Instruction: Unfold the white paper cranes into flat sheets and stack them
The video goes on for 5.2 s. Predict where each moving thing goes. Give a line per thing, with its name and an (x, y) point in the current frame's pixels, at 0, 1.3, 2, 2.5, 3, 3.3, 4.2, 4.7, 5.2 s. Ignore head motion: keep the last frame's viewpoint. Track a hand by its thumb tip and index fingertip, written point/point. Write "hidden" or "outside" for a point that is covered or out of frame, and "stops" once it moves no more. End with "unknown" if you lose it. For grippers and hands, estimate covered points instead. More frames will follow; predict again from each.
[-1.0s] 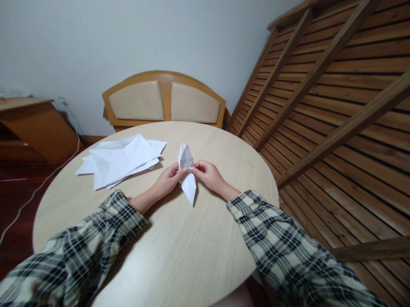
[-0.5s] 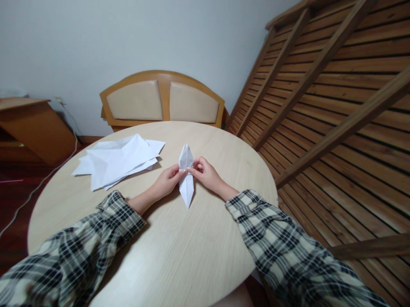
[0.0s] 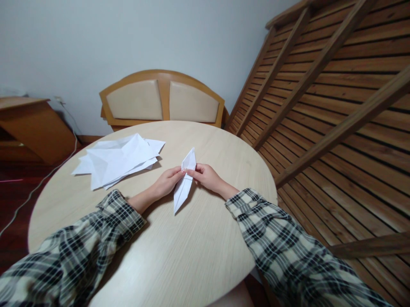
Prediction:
white folded paper crane: (186, 179) (185, 186) (183, 187) (183, 188) (183, 188) (184, 185) (190, 172) (189, 176) (182, 162)
left hand: (187, 172)/(186, 178) (193, 180)/(187, 185) (193, 182)/(186, 186) (193, 182)/(186, 187) (193, 182)/(186, 187) (192, 179)/(187, 184) (180, 167)/(181, 153) (181, 170)/(190, 163) (184, 167)/(185, 174)
right hand: (185, 172)/(190, 177) (188, 167)/(195, 178) (191, 162)/(198, 174) (198, 155)/(202, 171) (199, 154)/(204, 169) (203, 152)/(202, 168) (191, 163)/(197, 173) (190, 164)/(195, 175) (194, 159)/(192, 167)

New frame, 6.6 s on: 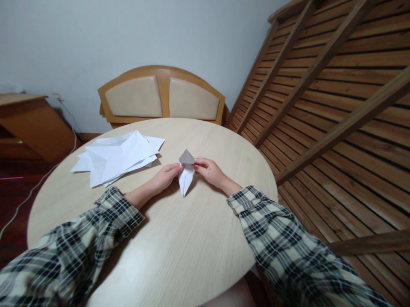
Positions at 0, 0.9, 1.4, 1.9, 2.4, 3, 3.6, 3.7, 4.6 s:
right hand: (191, 167)/(188, 171) (193, 165)/(183, 166) (192, 165)/(185, 167) (190, 162)/(195, 172) stops

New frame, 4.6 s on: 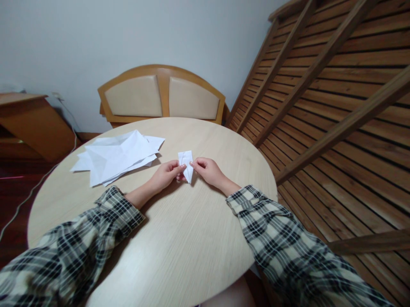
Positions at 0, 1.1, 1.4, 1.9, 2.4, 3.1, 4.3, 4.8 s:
left hand: (188, 167)/(186, 172) (182, 162)/(182, 169) (182, 162)/(183, 168) (187, 167)/(182, 163) (186, 167)/(184, 162) (181, 162)/(182, 162) (182, 164)/(184, 163) (181, 161)/(181, 162)
right hand: (189, 164)/(196, 172) (192, 160)/(191, 156) (190, 163)/(191, 164) (192, 165)/(194, 166) (189, 165)/(191, 167) (189, 167)/(188, 151) (190, 162)/(193, 164) (187, 164)/(195, 173)

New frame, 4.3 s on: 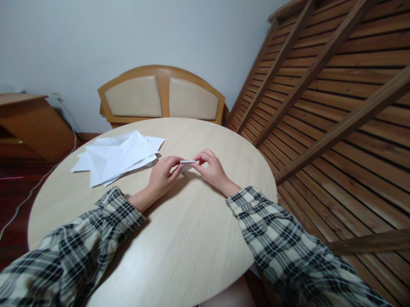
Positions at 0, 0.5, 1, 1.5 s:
white folded paper crane: (187, 164) (186, 170) stops
right hand: (190, 163)/(193, 164) (187, 165)/(195, 174) stops

